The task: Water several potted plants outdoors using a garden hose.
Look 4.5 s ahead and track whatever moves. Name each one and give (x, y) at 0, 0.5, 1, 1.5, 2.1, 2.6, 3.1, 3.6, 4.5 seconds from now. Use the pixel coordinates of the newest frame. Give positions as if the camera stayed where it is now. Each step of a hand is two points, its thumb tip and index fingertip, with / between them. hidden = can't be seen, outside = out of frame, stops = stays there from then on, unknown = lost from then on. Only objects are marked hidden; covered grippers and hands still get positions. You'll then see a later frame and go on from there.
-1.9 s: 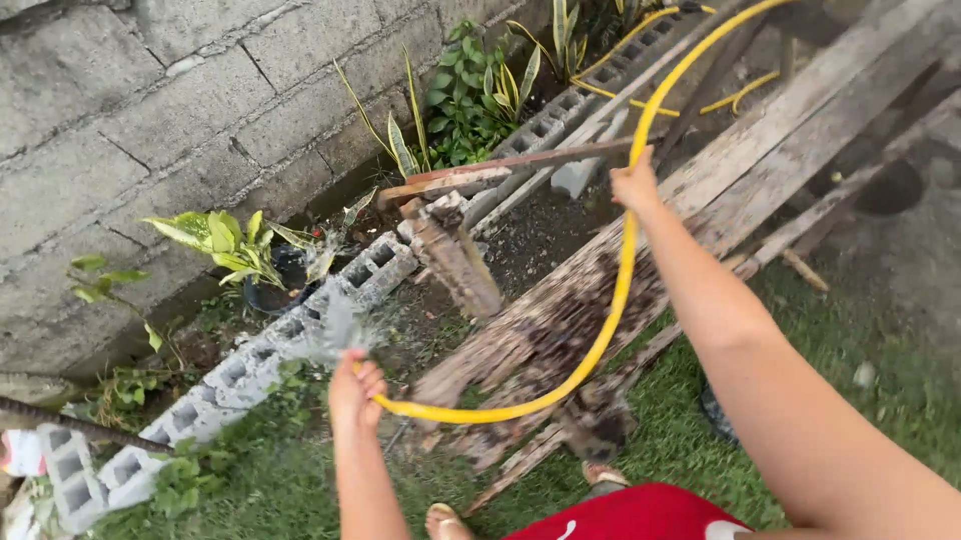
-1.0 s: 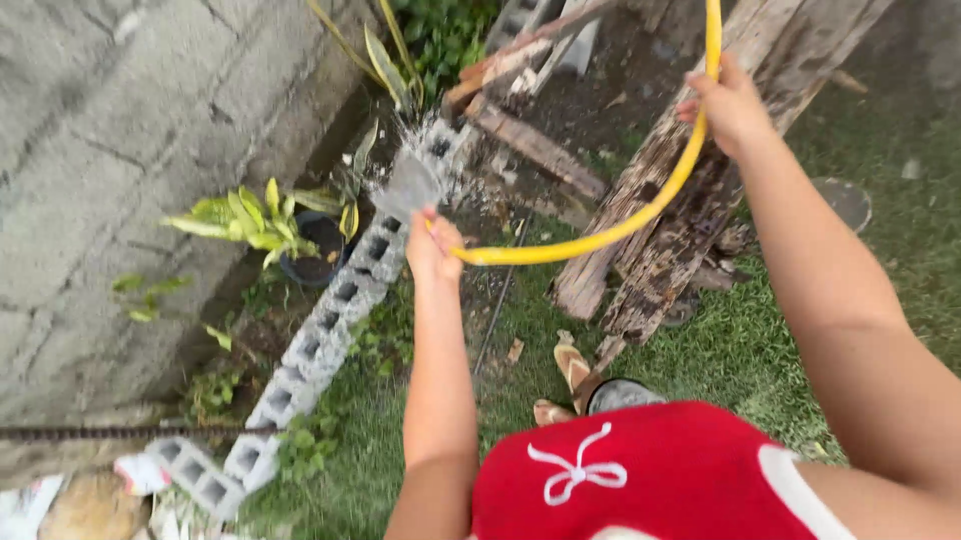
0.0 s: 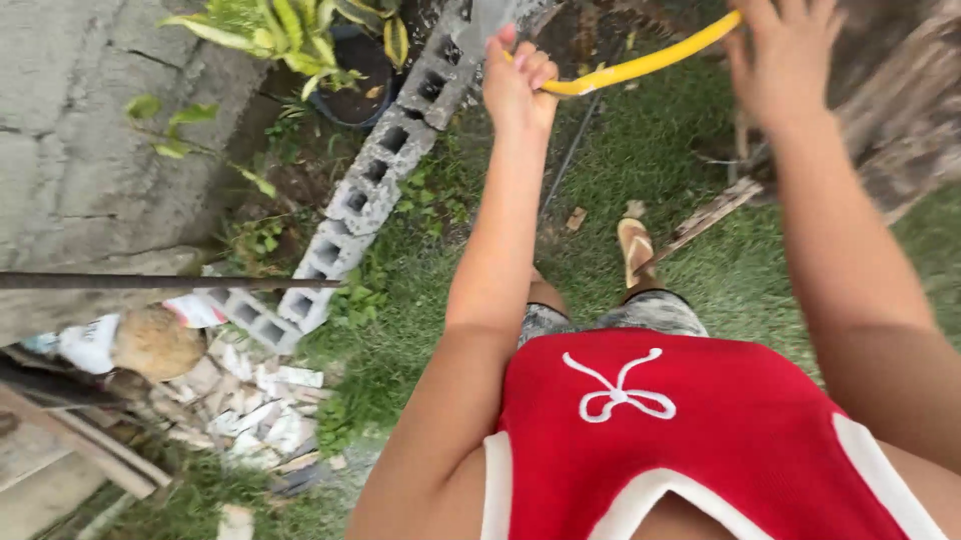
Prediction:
yellow garden hose: (653, 62) (614, 51) (616, 43) (602, 31) (602, 33) outside outside (703, 0) (697, 8)
left hand: (496, 34)/(518, 25) (417, 62)/(433, 51) (392, 66)/(408, 55) (395, 49)/(408, 37) (397, 70)/(408, 57) (402, 88)/(415, 74) (403, 79)/(415, 64) (431, 76)/(419, 79) (444, 92)/(436, 95)
right hand: (743, 50)/(747, 22) (671, 46)/(691, 29) (638, 46)/(641, 23) (634, 33)/(644, 12) (625, 39)/(632, 15) (575, 82)/(558, 48) (569, 71)/(552, 49) (571, 74)/(555, 54) (574, 85)/(559, 69)

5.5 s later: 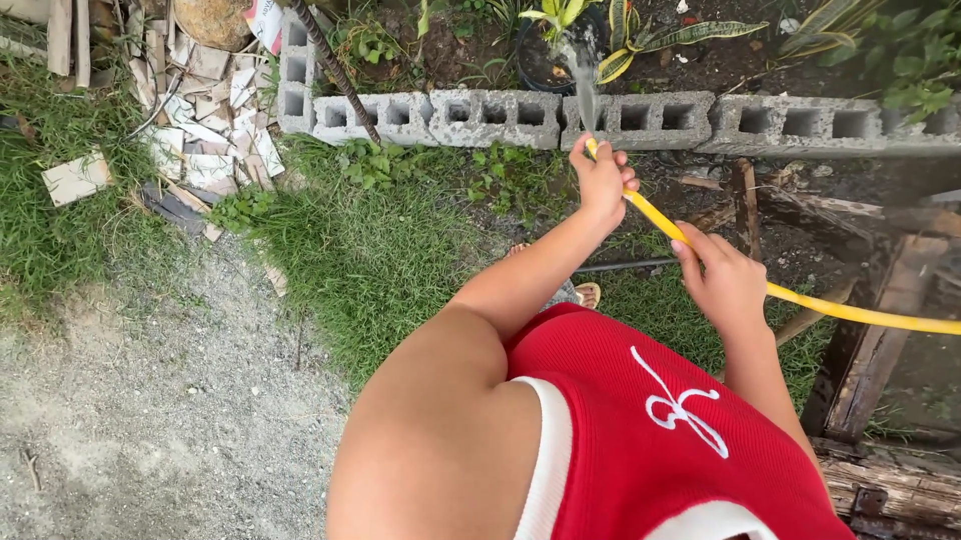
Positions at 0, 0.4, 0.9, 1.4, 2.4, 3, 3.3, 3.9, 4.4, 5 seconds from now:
right hand: (677, 243)/(681, 224) (676, 242)/(683, 224) (674, 242)/(678, 226) (672, 248)/(675, 231) (667, 249)/(672, 232) (666, 252)/(670, 237) stops

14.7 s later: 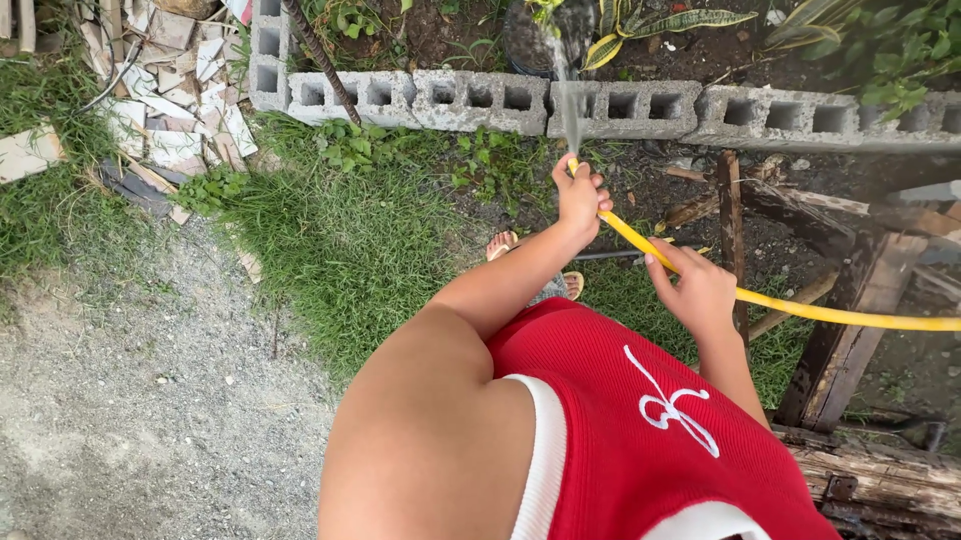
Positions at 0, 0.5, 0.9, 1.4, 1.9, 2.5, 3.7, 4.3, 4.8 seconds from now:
left hand: (586, 166)/(579, 159) (585, 167)/(577, 159) (587, 166)/(579, 158) (588, 165)/(580, 158) (586, 166)/(578, 159) (585, 167)/(577, 159) (578, 167)/(574, 160) (551, 196)/(533, 175) (548, 201)/(529, 180)

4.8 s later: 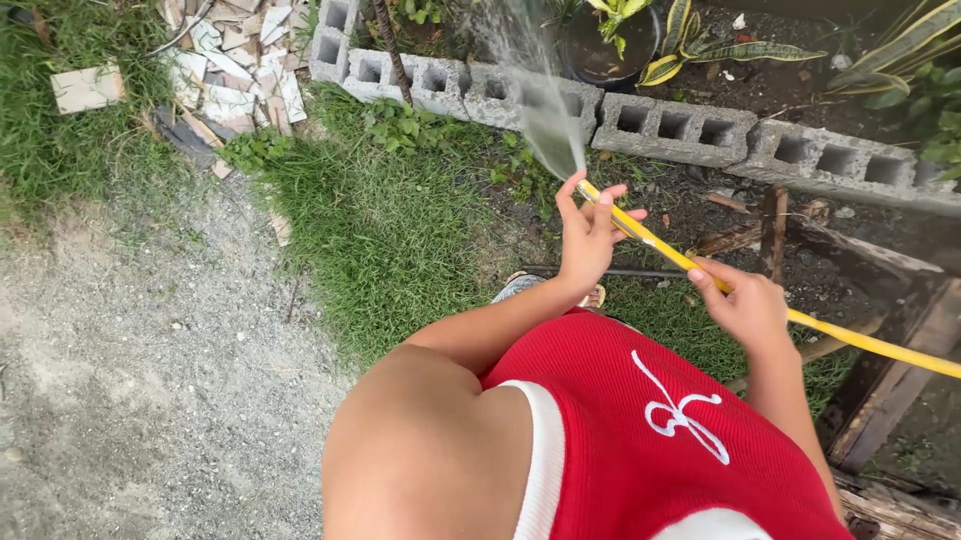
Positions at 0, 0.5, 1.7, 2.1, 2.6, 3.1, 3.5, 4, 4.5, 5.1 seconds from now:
yellow garden hose: (799, 318) (808, 318) (818, 341) (779, 321) (757, 318) (746, 314) (748, 315) stops
left hand: (603, 196)/(586, 174) (606, 184)/(619, 177) (582, 173)/(595, 178) (576, 180)/(589, 184) (582, 185)/(596, 189) (586, 183)/(600, 187) (584, 183)/(599, 190) (586, 184)/(600, 189) (581, 188)/(596, 193) (579, 191)/(594, 197)
right hand: (693, 272)/(699, 260) (706, 268)/(713, 255) (576, 175)/(567, 160) (573, 179)/(565, 168) (576, 183)/(572, 172) (581, 182)/(577, 170) (578, 182)/(574, 171) (579, 182)/(576, 168) (577, 187)/(573, 174) (574, 191)/(571, 179)

